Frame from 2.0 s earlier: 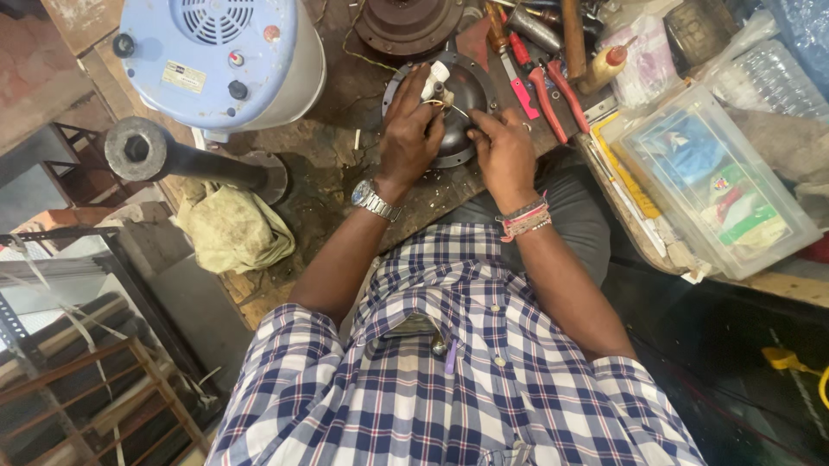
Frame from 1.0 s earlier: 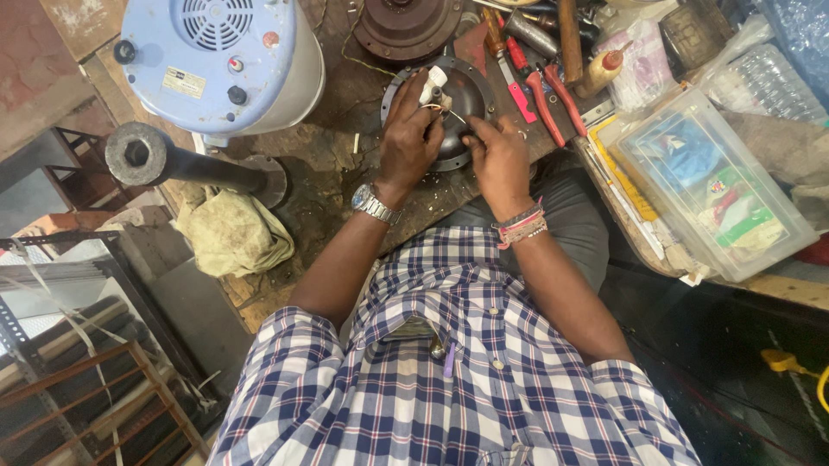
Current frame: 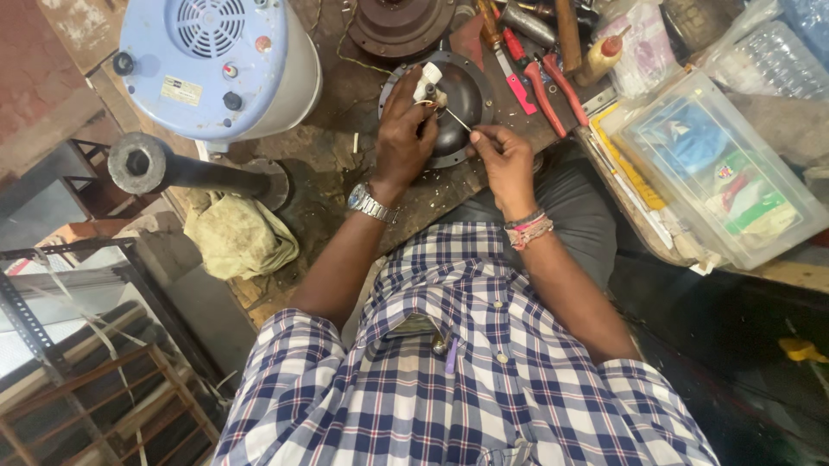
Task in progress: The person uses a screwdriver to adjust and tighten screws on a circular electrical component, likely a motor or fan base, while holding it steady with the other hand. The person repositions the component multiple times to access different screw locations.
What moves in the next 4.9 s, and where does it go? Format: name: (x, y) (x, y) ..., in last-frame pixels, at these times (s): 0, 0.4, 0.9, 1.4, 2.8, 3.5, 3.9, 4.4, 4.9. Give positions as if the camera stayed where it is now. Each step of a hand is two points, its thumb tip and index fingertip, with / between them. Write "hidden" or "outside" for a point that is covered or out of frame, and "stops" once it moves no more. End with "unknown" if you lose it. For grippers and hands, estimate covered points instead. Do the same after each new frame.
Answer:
green-handled screwdriver: (471, 131) (470, 131) (469, 132) (472, 124) (475, 124) (472, 126) (470, 127) (469, 126) (470, 113)
right hand: (473, 136)/(471, 133) (475, 130)/(468, 140) (477, 127)/(470, 144) (468, 132)/(481, 117) (469, 131)/(473, 112) (468, 131)/(469, 115) (466, 132)/(468, 118) (463, 131)/(465, 117) (462, 117)/(471, 106)

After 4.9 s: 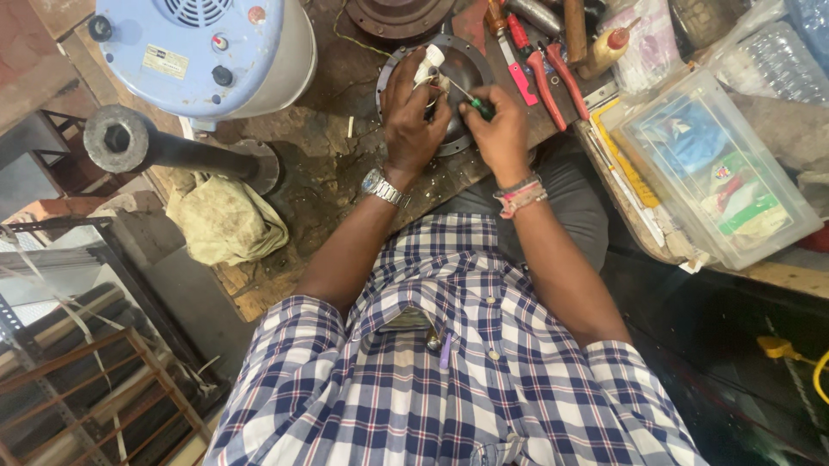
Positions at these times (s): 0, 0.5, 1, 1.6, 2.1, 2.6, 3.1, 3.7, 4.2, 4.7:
green-handled screwdriver: (473, 101) (469, 86) (471, 82) (480, 110) (479, 109) (476, 109) (481, 107) (510, 100) (534, 111) (505, 136)
right hand: (464, 105)/(474, 95) (452, 94)/(467, 85) (451, 90)/(470, 83) (473, 116)/(477, 99) (471, 112)/(474, 98) (470, 114)/(473, 96) (478, 111)/(481, 98) (499, 111)/(504, 99) (522, 120)/(530, 114) (502, 146)/(511, 135)

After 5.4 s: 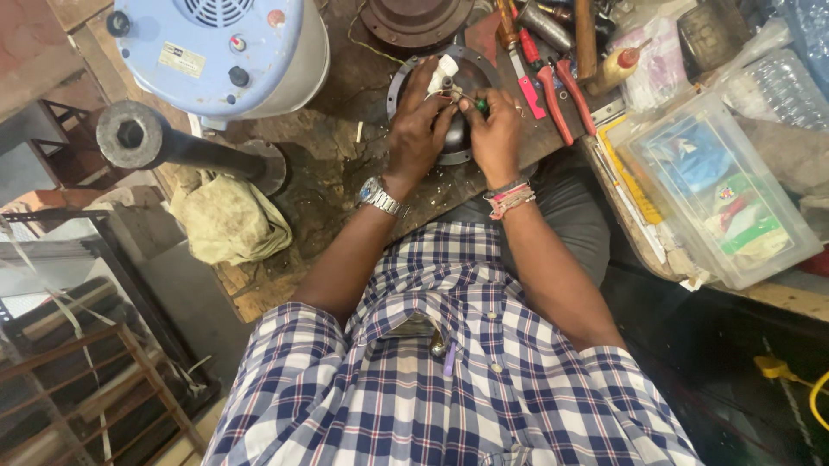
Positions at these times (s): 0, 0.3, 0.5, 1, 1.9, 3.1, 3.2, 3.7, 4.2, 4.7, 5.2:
green-handled screwdriver: (478, 104) (478, 104) (480, 105) (479, 110) (484, 98) (484, 105) (485, 107) (486, 106) (488, 94) (488, 95) (486, 126)
right hand: (463, 104)/(475, 98) (462, 102)/(476, 102) (461, 105)/(466, 103) (465, 110)/(469, 101) (467, 112)/(478, 92) (463, 104)/(467, 97) (464, 104)/(469, 95) (463, 108)/(470, 98) (465, 102)/(479, 91) (464, 104)/(485, 87) (481, 137)/(488, 122)

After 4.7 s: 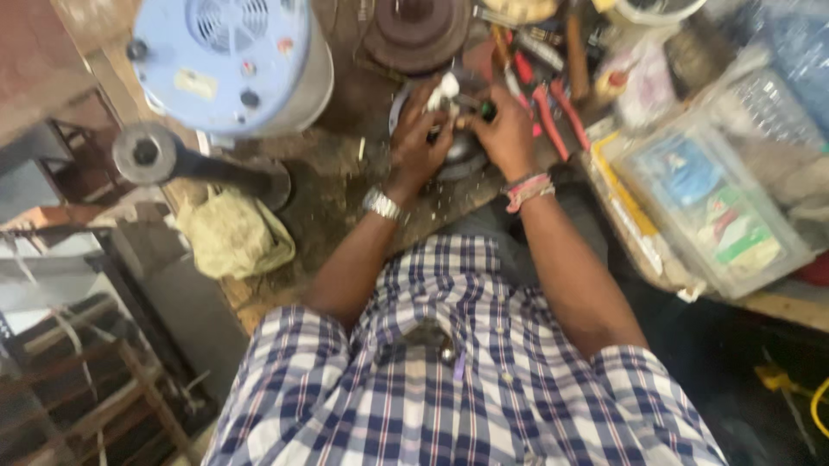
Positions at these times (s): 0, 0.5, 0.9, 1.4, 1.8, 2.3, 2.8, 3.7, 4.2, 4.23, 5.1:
green-handled screwdriver: (482, 110) (482, 140) (484, 137) (483, 137) (482, 135) (482, 119) (478, 114) (479, 113) (478, 119) (478, 119) (480, 138)
right hand: (460, 119)/(480, 103) (477, 150)/(483, 136) (481, 139)/(482, 129) (480, 137)/(480, 129) (481, 134)/(479, 127) (471, 123)/(478, 115) (461, 116)/(473, 111) (457, 118)/(476, 108) (458, 121)/(478, 115) (459, 120)/(477, 115) (478, 142)/(479, 129)

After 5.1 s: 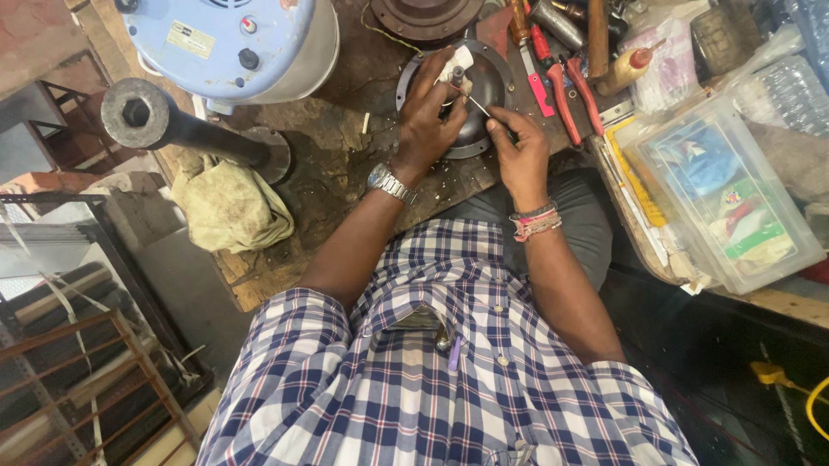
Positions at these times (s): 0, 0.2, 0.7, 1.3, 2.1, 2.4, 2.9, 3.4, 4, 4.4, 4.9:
green-handled screwdriver: (494, 119) (493, 120) (492, 116) (490, 119) (496, 119) (502, 108) (481, 108) (486, 105) (485, 107) (486, 106) (494, 93)
right hand: (491, 123)/(493, 109) (490, 122)/(491, 109) (491, 120)/(490, 108) (487, 116)/(492, 112) (495, 122)/(498, 113) (484, 115)/(494, 106) (467, 107)/(482, 107) (474, 103)/(479, 99) (469, 101)/(478, 99) (469, 101)/(478, 99) (471, 97)/(487, 89)

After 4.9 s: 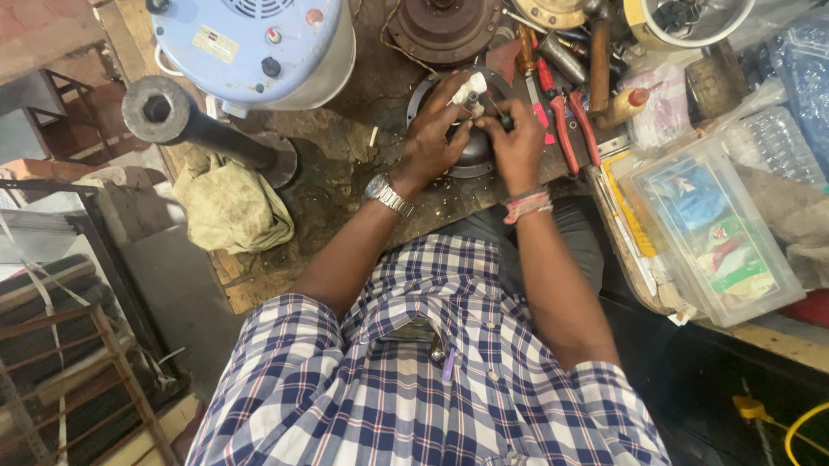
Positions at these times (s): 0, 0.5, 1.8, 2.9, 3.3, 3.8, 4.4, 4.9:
green-handled screwdriver: (501, 115) (501, 109) (499, 122) (501, 142) (506, 123) stops
right hand: (479, 117)/(495, 111) (479, 121)/(497, 108) (482, 118)/(489, 115) (498, 145)/(501, 132) (486, 120)/(491, 115) (481, 118)/(490, 113) (492, 125)/(503, 116) (484, 120)/(493, 116)

